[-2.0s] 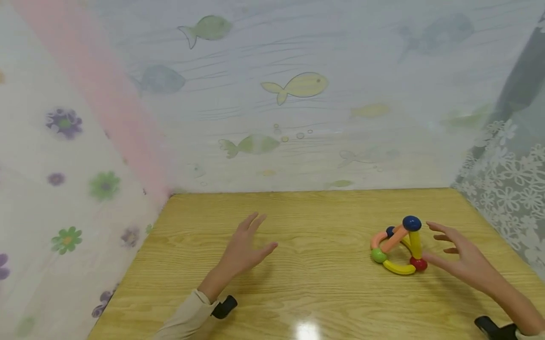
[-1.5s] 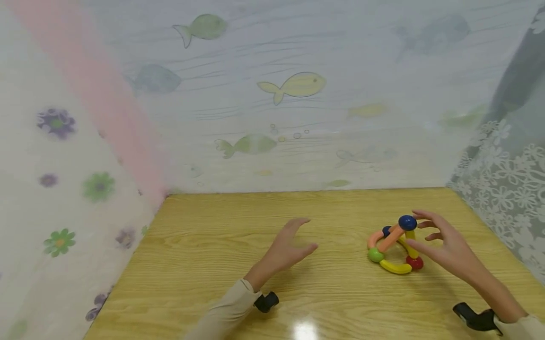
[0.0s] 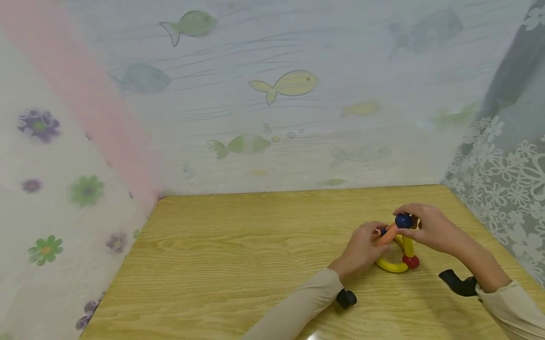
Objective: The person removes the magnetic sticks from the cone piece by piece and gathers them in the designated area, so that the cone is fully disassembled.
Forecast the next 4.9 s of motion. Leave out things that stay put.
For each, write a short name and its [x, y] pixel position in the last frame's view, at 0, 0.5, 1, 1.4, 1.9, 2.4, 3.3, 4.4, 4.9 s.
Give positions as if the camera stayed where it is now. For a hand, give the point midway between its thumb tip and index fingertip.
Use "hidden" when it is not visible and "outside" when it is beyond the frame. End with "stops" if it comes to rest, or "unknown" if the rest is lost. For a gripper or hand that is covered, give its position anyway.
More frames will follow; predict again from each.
dark blue magnetic ball: [403, 221] [403, 221] [404, 222] [406, 222] [410, 219] [410, 218] [414, 214] [426, 215] [421, 214]
straight orange magnetic stick: [387, 236] [391, 232] [391, 231] [392, 231] [394, 231] [392, 240] [397, 244] stops
straight yellow magnetic stick: [408, 245] [408, 245] [408, 245] [408, 245] [411, 248] [412, 249] [416, 251] stops
ring of curved magnetic sticks and balls: [392, 250] [392, 250] [392, 250] [392, 250] [397, 257] [402, 259] [407, 261] stops
left hand: [389, 236] [403, 224] [400, 224] [401, 224] [403, 223] [403, 226] [407, 229] [408, 233] [409, 235]
right hand: [392, 223] [394, 222] [394, 224] [395, 224] [399, 219] [403, 217] [412, 211] [419, 213] [412, 213]

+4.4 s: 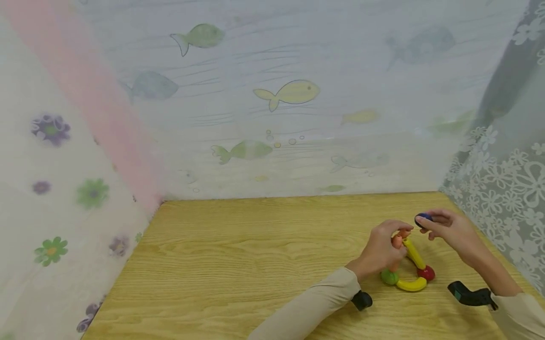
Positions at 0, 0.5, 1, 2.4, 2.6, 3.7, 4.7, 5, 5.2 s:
dark blue magnetic ball: [423, 220] [419, 219] [414, 223] [413, 226] [415, 225] stops
straight orange magnetic stick: [396, 247] [397, 245] [396, 243] [395, 243] [395, 243] [393, 255] [384, 289] [380, 287] [373, 281]
straight yellow magnetic stick: [415, 254] [417, 253] [417, 253] [417, 253] [417, 253] [418, 252] [437, 255] [451, 262] [459, 272]
left hand: [406, 237] [407, 239] [407, 238] [403, 235] [403, 234] [399, 244] [376, 297] [370, 294] [362, 287]
right hand: [417, 218] [410, 219] [406, 224] [405, 225] [407, 223] [408, 241] [430, 244] [451, 253] [462, 267]

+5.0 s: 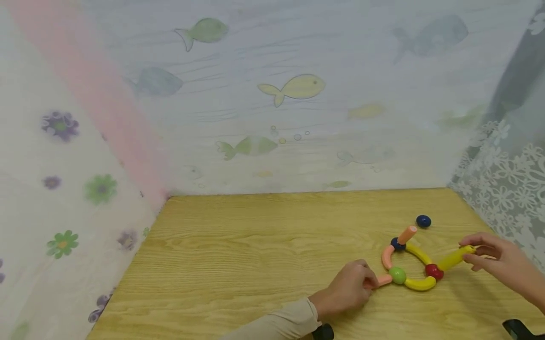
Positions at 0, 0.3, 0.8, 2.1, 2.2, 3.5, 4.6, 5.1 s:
straight orange magnetic stick: [381, 280] [375, 275] [371, 268] [373, 268] [374, 267] [366, 266] [355, 262] [355, 262]
straight orange magnetic stick: [407, 235] [407, 235] [407, 235] [397, 256] [397, 257] [395, 253] [390, 255] [389, 252]
straight yellow magnetic stick: [456, 258] [464, 268] hidden hidden hidden [458, 272] [450, 273] [444, 271]
ring of curved magnetic sticks and balls: [410, 264] [407, 262] [403, 256] [402, 257] [402, 257] [396, 256] [390, 256] [388, 255]
left hand: [371, 287] [364, 280] [360, 272] [373, 267] [373, 267] [363, 267] [353, 264] [351, 263]
right hand: [456, 249] [468, 263] unknown

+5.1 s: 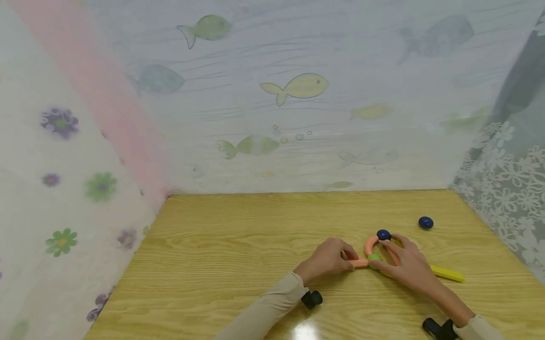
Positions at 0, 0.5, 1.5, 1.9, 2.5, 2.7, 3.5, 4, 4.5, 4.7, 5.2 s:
straight orange magnetic stick: [357, 263] [350, 263] [356, 265] [355, 266] [343, 260] [338, 253] [299, 221] [294, 217] [288, 218] stops
straight orange magnetic stick: [392, 253] [392, 255] hidden hidden hidden hidden [388, 258] [388, 257] [384, 256] [382, 255] [376, 257]
straight yellow magnetic stick: [447, 274] [453, 284] [448, 283] [448, 283] [448, 283] [448, 283] [448, 283] [448, 283] [441, 270] [434, 262] [407, 246]
ring of curved magnetic sticks and balls: [390, 256] [385, 256] [388, 255] [388, 254] [387, 254] [387, 254] [385, 258] [385, 257] [382, 256] [380, 257] [374, 264]
left hand: [353, 265] [346, 263] [352, 266] [350, 266] [338, 260] [334, 253] [297, 222] [292, 217] [311, 222] [327, 234] [352, 249]
right hand: [373, 251] [373, 259] [364, 262] [362, 263] [360, 262] [360, 262] [376, 263] stops

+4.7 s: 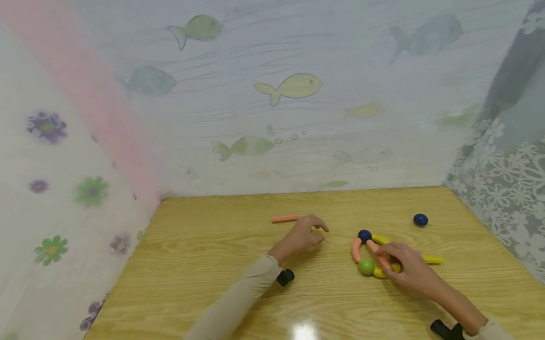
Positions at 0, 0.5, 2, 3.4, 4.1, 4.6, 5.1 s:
straight orange magnetic stick: [379, 254] [373, 256] [358, 259] [398, 241] [372, 218] [375, 216] [380, 217]
straight yellow magnetic stick: [430, 259] [404, 244] [353, 231] [360, 240] [359, 243] stops
ring of curved magnetic sticks and balls: [377, 256] [371, 262] [351, 269] [329, 263] [323, 260] stops
left hand: [323, 234] [349, 249] [335, 269] [315, 250] [312, 244] [313, 242] [332, 260]
right hand: [375, 262] [375, 260] [354, 257] [394, 241] [370, 218] [370, 214] [358, 244]

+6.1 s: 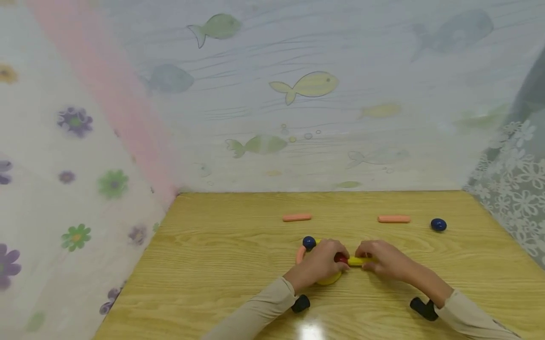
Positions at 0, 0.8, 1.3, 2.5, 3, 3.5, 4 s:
straight yellow magnetic stick: [360, 262] [364, 242] [354, 229] [342, 218] stops
left hand: [348, 263] [342, 264] [341, 264] [340, 263] [337, 263] [314, 266] [307, 277]
right hand: [355, 263] [360, 243] [352, 230] [341, 217] [344, 222] [338, 247] [312, 281]

